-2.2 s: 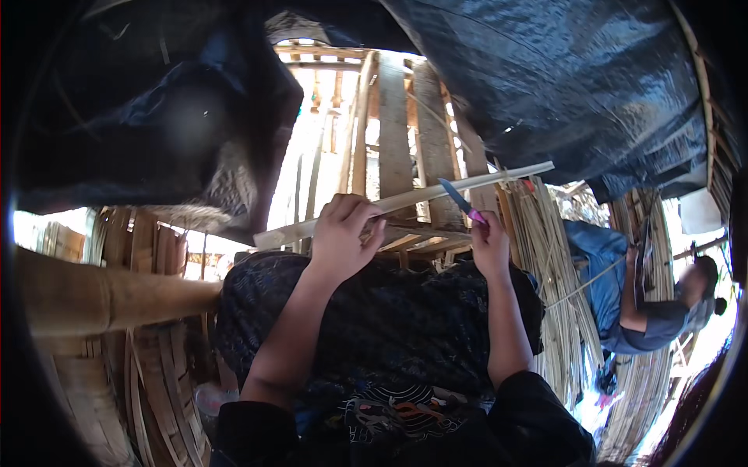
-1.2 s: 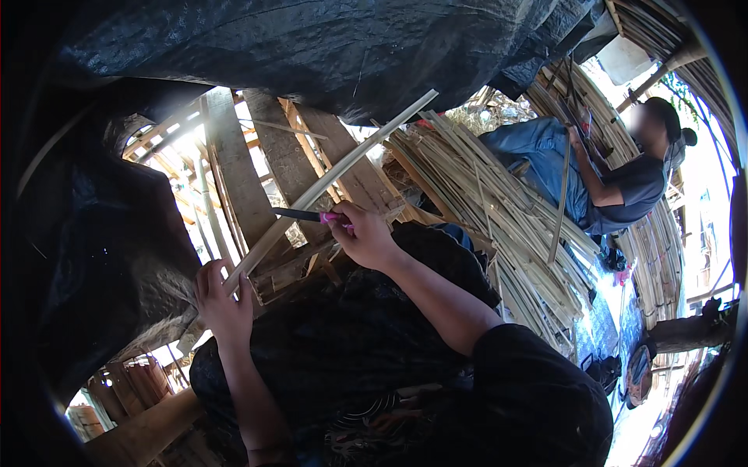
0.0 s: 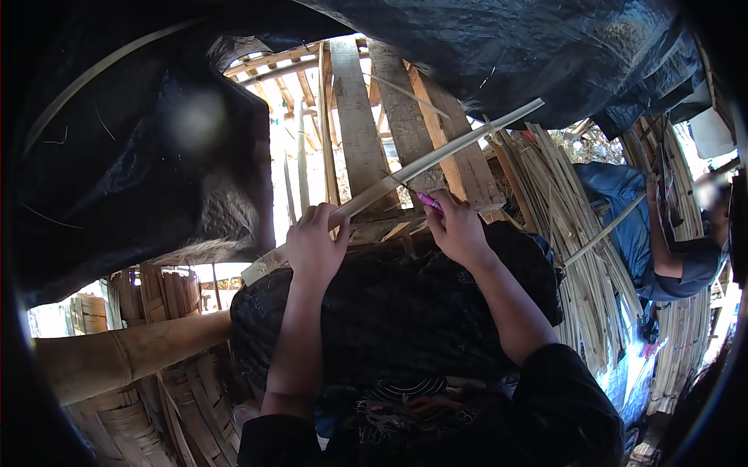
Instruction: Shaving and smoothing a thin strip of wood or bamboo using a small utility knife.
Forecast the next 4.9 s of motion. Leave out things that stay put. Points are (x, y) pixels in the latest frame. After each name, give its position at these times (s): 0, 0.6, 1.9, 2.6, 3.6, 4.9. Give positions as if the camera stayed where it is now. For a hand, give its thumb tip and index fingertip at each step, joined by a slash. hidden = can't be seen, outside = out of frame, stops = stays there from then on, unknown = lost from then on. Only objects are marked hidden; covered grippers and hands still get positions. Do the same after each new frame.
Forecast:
small knife with pink handle: (417, 195) (414, 195) (392, 203) stops
right hand: (429, 210)/(433, 199) (426, 209)/(434, 202) (404, 221)/(407, 209) stops

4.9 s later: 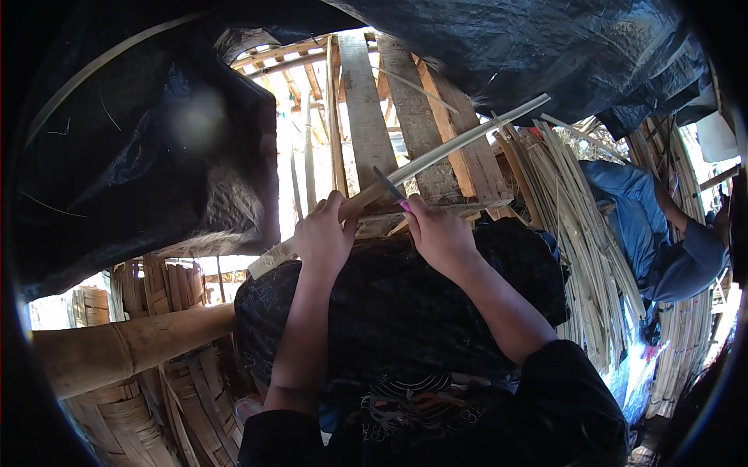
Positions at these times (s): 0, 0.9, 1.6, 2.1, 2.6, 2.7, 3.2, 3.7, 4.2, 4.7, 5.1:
small knife with pink handle: (400, 198) (401, 197) (401, 196) (407, 202) (402, 194) (404, 192) (422, 192) (408, 193) (413, 190) (399, 202) (398, 203)
right hand: (411, 215)/(416, 207) (412, 215)/(417, 205) (412, 213)/(417, 205) (415, 216)/(421, 207) (413, 209)/(419, 200) (413, 209)/(419, 200) (428, 207)/(438, 198) (419, 218)/(426, 204) (423, 216)/(433, 199) (409, 219)/(419, 215) (406, 220)/(415, 219)

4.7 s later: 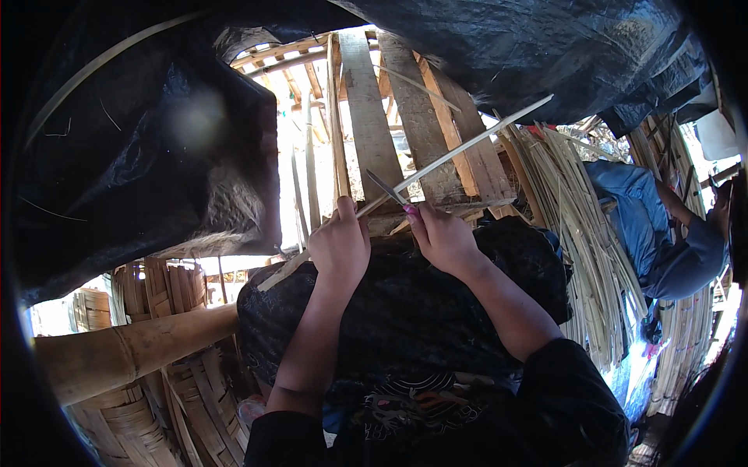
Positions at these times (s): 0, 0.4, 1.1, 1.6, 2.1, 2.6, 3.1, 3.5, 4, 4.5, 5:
small knife with pink handle: (402, 202) (401, 202) (404, 203) (406, 205) (409, 205) (406, 204) (410, 199) (408, 202) (407, 204) (400, 217) (409, 204)

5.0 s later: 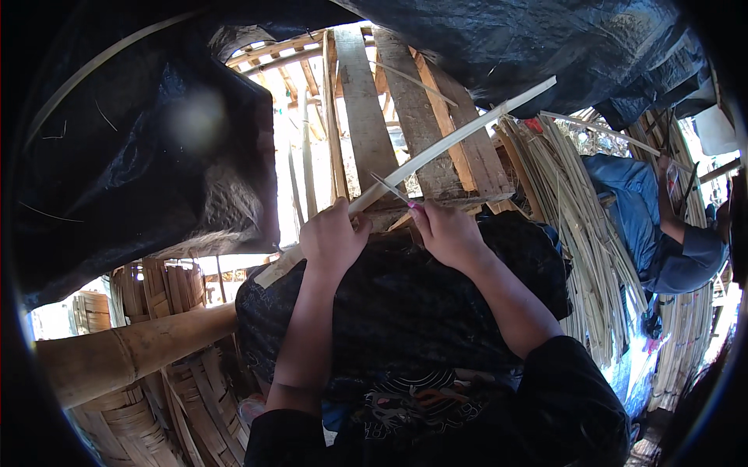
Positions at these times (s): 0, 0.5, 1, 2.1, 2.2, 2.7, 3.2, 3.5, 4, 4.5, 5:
small knife with pink handle: (407, 200) (397, 214) (420, 192) (427, 211) (441, 201) (444, 206) (439, 207) stops
right hand: (413, 215)/(424, 216) (404, 224)/(417, 225) (420, 207)/(429, 209) (433, 219)/(441, 220) (437, 217)/(447, 217) (449, 229)/(452, 218) (446, 223)/(451, 219) stops

